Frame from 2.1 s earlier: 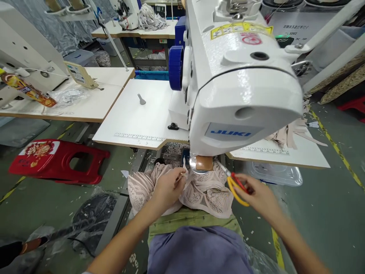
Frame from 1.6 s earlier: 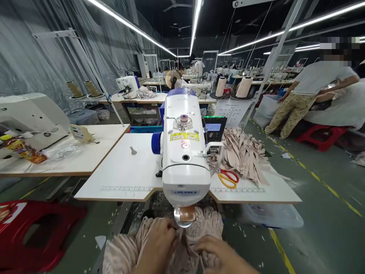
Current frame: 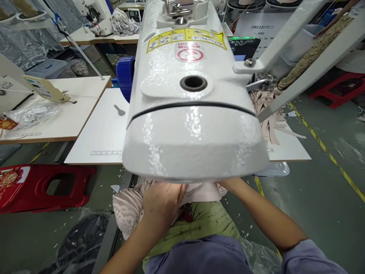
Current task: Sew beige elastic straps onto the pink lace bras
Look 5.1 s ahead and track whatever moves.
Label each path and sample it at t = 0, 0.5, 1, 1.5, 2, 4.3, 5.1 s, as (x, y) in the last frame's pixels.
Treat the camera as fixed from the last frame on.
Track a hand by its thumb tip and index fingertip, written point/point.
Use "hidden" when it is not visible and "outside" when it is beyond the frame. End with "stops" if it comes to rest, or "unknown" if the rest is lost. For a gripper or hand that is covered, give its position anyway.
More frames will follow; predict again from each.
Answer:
pink lace bra: (191, 194) (190, 195) (186, 193) (193, 193) (191, 193) (224, 235) (207, 234)
left hand: (183, 181)/(179, 189) (178, 183)/(174, 182) (175, 185)/(174, 179) (183, 186)/(180, 181) (176, 186)/(177, 181) (214, 226)/(198, 226) (199, 205)/(186, 214)
right hand: (192, 156)/(192, 161) (185, 155)/(185, 157) (186, 155)/(184, 155) (191, 155)/(189, 155) (192, 157)/(189, 154) (203, 142)/(203, 139) unknown

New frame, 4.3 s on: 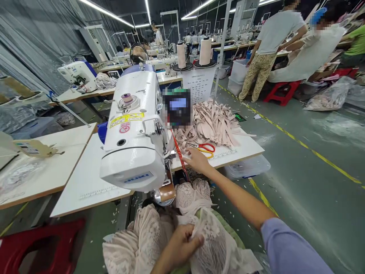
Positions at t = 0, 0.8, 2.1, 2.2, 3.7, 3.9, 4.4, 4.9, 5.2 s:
pink lace bra: (217, 244) (197, 244) (194, 249) (193, 253) (182, 233) (181, 227) (181, 227) (182, 219) (180, 216)
left hand: (205, 236)/(194, 244) (183, 216)/(178, 232) (185, 219)/(179, 237) (187, 222)/(182, 240) (172, 209)/(181, 202) (171, 202)/(179, 198) (169, 200)/(176, 200) (165, 204)/(171, 200) (158, 208)/(163, 204)

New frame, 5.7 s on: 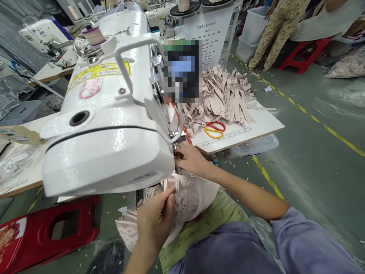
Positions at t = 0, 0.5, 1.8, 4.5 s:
pink lace bra: (189, 198) (188, 193) (192, 193) (194, 211)
left hand: (170, 196)/(174, 189) (170, 195)/(164, 182) (166, 190)/(163, 183) (168, 199)/(173, 205)
right hand: (170, 159)/(169, 158) (173, 158)/(173, 159) (184, 161)/(183, 159) (196, 197)/(194, 201)

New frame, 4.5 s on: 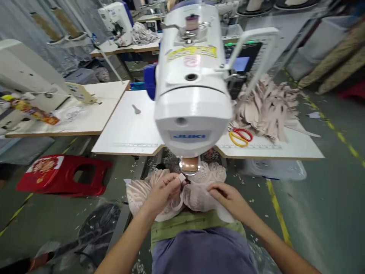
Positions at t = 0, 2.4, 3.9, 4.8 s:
pink lace bra: (201, 198) (182, 194) (191, 191) (193, 188)
beige elastic strap: (182, 179) (242, 172) (207, 197) (212, 194)
left hand: (182, 179)/(183, 187) (195, 175)/(197, 181) (204, 197)/(199, 200) (203, 195)/(200, 198)
right hand: (206, 188)/(202, 191) (225, 184)/(224, 173) (205, 199)/(206, 204) (204, 196)/(204, 198)

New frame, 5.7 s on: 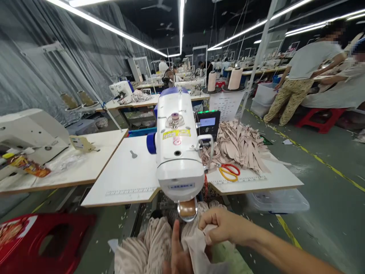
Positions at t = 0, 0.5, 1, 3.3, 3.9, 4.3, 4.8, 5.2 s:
pink lace bra: (195, 245) (174, 222) (174, 223) (180, 225) (175, 222) (184, 227) (218, 262) (203, 253)
beige elastic strap: (208, 231) (196, 207) (196, 209) hidden hidden hidden hidden (205, 240)
right hand: (206, 239)/(202, 240) (196, 211)/(198, 214) (199, 207)/(194, 209) unknown

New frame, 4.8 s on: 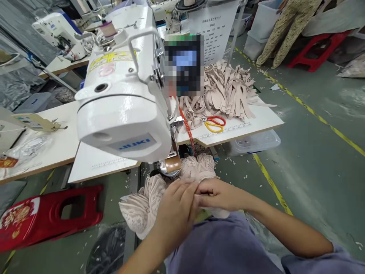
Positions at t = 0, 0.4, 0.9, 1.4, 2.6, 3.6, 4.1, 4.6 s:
red and yellow scissors: (212, 123) (212, 123) (212, 123) (212, 123) (205, 193) (202, 191) (211, 120) (211, 120)
pink lace bra: (201, 199) (190, 195) (190, 189) (190, 187) (185, 190) (176, 192) (186, 188) (195, 178)
beige elastic strap: hidden (191, 186) (188, 182) (181, 182) (180, 184) (170, 185) (179, 184) (204, 152)
left hand: (192, 197)/(194, 197) (189, 182)/(190, 195) (187, 184)/(192, 191) (181, 182)/(179, 196) (180, 187)/(182, 195) (170, 183)/(174, 196) (181, 185)/(187, 196) unknown
right hand: (193, 198)/(198, 206) (195, 184)/(188, 182) (191, 183)/(190, 180) (200, 159)/(194, 156) (217, 197)/(210, 190) (212, 196)/(206, 187) (203, 166)/(199, 160) (202, 161)/(201, 169)

